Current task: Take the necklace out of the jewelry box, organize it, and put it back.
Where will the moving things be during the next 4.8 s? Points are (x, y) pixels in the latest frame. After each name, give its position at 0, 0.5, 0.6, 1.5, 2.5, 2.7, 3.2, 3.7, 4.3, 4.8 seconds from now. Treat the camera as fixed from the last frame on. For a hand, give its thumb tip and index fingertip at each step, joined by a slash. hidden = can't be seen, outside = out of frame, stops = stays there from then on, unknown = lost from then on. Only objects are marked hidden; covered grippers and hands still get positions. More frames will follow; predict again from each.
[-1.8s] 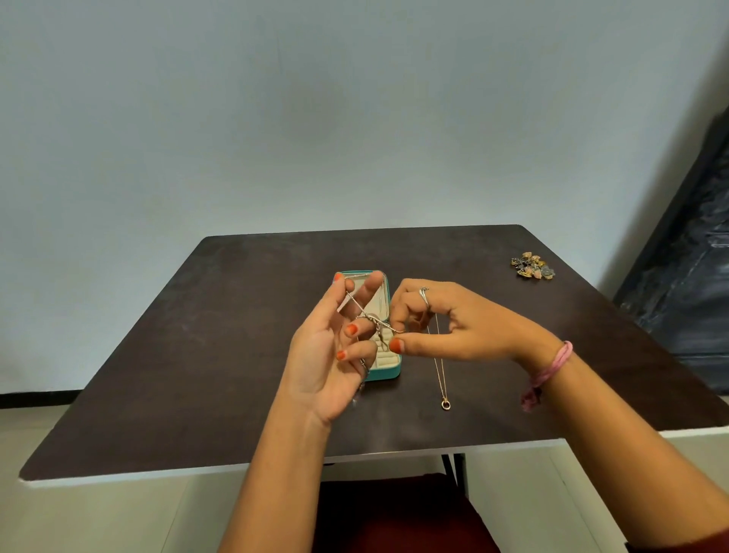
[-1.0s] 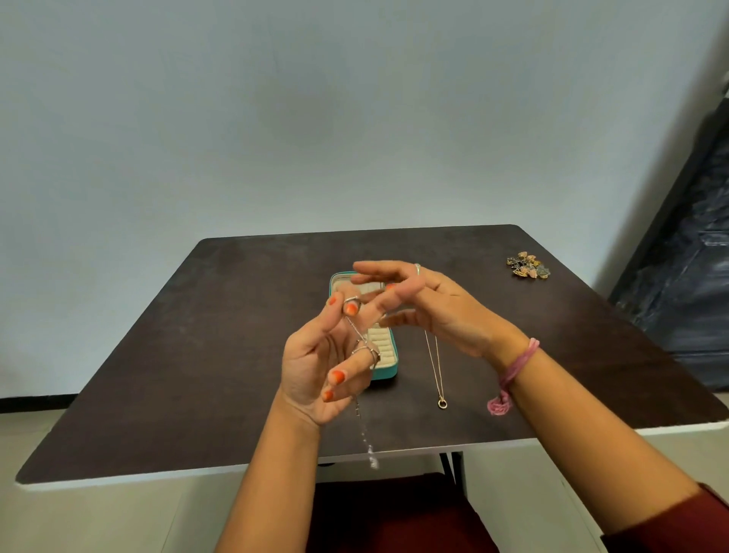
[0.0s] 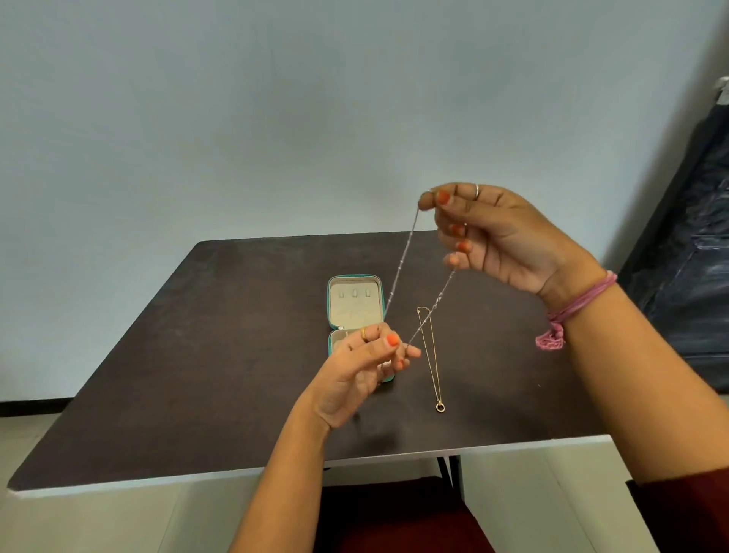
silver necklace with oval pendant: hidden (438, 270) (435, 260) (437, 272) (453, 308) (451, 306) (484, 329) (503, 343) (483, 316) (485, 312)
left hand: (403, 342)/(395, 354) (404, 339)/(407, 350) (403, 341)/(406, 350) (356, 337)/(356, 322) (343, 340)/(345, 335) (329, 344)/(334, 340) (420, 400)/(425, 396) (478, 432)/(473, 423) (470, 415)/(471, 400) (477, 410)/(483, 407)
right hand: (438, 202)/(416, 209) (453, 144)/(448, 164) (468, 124)/(453, 135) (488, 189)/(469, 191) (506, 257)/(491, 240) (518, 272)/(500, 256) (512, 259)/(508, 244) (496, 268)/(490, 267) (458, 265)/(452, 265) (457, 266)/(451, 267)

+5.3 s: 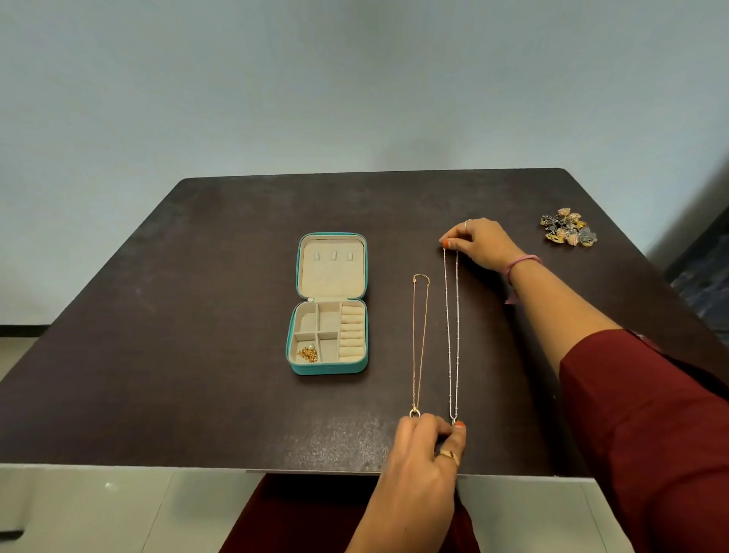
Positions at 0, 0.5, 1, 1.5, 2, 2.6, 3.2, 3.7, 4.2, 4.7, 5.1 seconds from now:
silver necklace with oval pendant: (452, 335) (451, 337) (447, 350) stops
gold beaded necklace with pearl pendant: (308, 352) (308, 352) (308, 352) (308, 352) (303, 357) (298, 354) (288, 297) (303, 284) (321, 280) (341, 205) (412, 279)
left hand: (461, 424)/(459, 444) (473, 450)/(474, 426) (326, 363)/(334, 340) (285, 348)/(282, 332) (279, 354)/(277, 338) (278, 350)/(273, 332) (286, 247)/(283, 209) (314, 204)/(314, 161) (290, 133)/(297, 121) (225, 152)/(211, 147) (336, 328)/(331, 328)
right hand: (447, 242)/(443, 243) (448, 243)/(444, 241) (457, 232)/(444, 226) (340, 315)/(331, 315) (299, 340)/(308, 330) (308, 328)/(304, 330) (300, 210)/(282, 201) (312, 185)/(300, 173) (345, 199)/(316, 187) (483, 211)/(466, 219) (499, 206)/(488, 210)

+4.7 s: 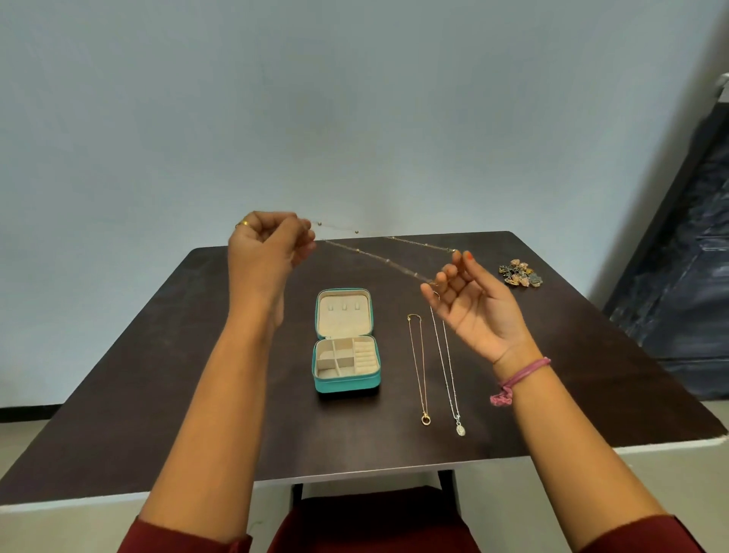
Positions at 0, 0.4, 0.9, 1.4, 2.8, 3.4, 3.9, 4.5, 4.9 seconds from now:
gold necklace with ring pendant: (419, 368) (419, 368) (419, 368) (419, 368) (419, 368) (419, 368) (421, 366) (422, 358) (423, 327)
gold beaded necklace with pearl pendant: (382, 250) (421, 301) (468, 339) (484, 362) (485, 367) (480, 376) stops
left hand: (300, 222)/(294, 220) (365, 344)/(363, 343) (444, 397)/(440, 385) (499, 415)/(496, 423) (503, 415)/(494, 417) (381, 364)/(380, 366) (376, 364)/(376, 368) (370, 362)/(370, 367) (365, 310)/(363, 313)
right hand: (462, 252)/(453, 258) (469, 253)/(462, 256) (483, 278)/(480, 279) (464, 308)/(464, 307) (463, 322)/(458, 319) (451, 309)/(446, 309) (415, 307)/(415, 312) (423, 296)/(415, 305) (415, 257)/(412, 264)

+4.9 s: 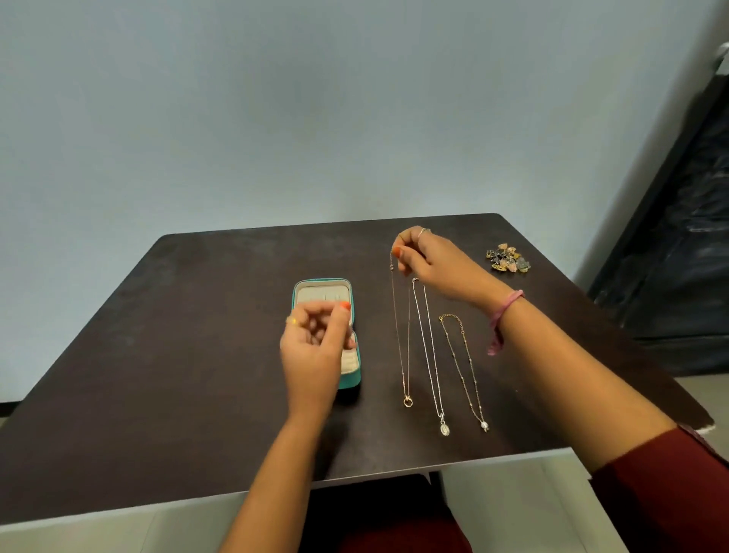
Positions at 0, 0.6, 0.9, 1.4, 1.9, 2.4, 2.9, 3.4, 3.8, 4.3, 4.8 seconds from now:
gold necklace with ring pendant: (402, 331) (361, 279) (345, 309) (298, 268) (298, 287) (310, 269) (312, 241) (345, 274) (353, 268) (347, 279) (354, 279)
left hand: (341, 307)/(340, 310) (347, 183)/(379, 209) (344, 189)/(369, 206) (253, 133)/(281, 143) (319, 180)/(343, 205) (323, 179)/(326, 222) (287, 161)/(303, 162) (360, 235)/(371, 257) (366, 245)/(379, 274) (335, 234)/(382, 258) (346, 250)/(341, 281)
right hand: (397, 246)/(393, 254) (372, 174)/(366, 181) (366, 179)/(361, 187) (339, 256)/(327, 254) (315, 216)/(316, 238) (357, 208)/(348, 224) (336, 267)/(331, 269) (360, 253)/(357, 251) (366, 244)/(359, 237) (379, 270)/(363, 269) (366, 290)/(358, 297)

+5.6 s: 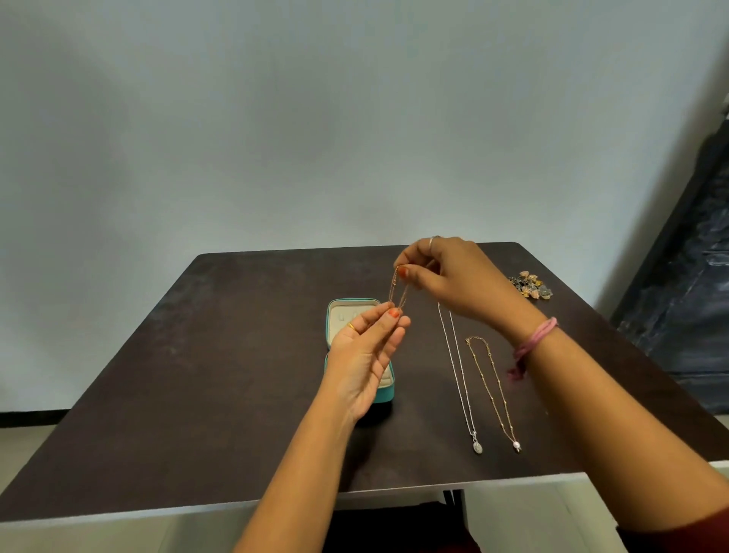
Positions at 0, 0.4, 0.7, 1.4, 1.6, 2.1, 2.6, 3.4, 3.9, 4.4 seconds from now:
silver necklace with oval pendant: (458, 372) (458, 372) (458, 372) (458, 372) (458, 372) (458, 372) (458, 372) (458, 372) (451, 341) (468, 326)
gold necklace with ring pendant: (398, 292) (381, 292) (371, 307) (346, 321) (341, 327) (340, 326) (338, 336) stops
left hand: (397, 318)/(396, 306) (361, 328)/(362, 316) (320, 323)/(312, 319) (330, 333)/(327, 324) (328, 336)/(327, 325) (326, 337)/(326, 325) (323, 339)/(321, 332) (316, 332)/(320, 333) (304, 328)/(314, 334) (290, 328)/(300, 328)
right hand: (401, 267)/(394, 268) (380, 265)/(373, 267) (368, 279)/(361, 279) (338, 294)/(335, 293) (335, 296)/(330, 295) (343, 301)/(339, 298) (369, 285)/(365, 282) (462, 308)/(458, 306) (438, 302)/(437, 304) (452, 278)/(449, 282)

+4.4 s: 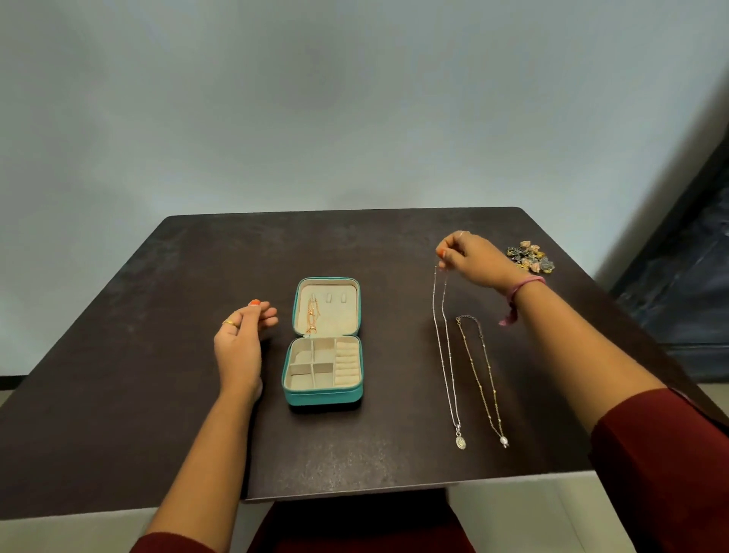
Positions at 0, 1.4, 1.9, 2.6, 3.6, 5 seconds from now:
left hand: (257, 307)/(268, 307) (447, 105)/(486, 115) (408, 60)/(449, 70) (478, 135)/(510, 166) (431, 126)/(464, 121) (392, 146)/(439, 145)
right hand: (443, 250)/(440, 255) (483, 127)/(472, 129) (452, 230)/(434, 224) (510, 103)/(496, 145) (422, 249)/(430, 283) (452, 269)/(434, 244)

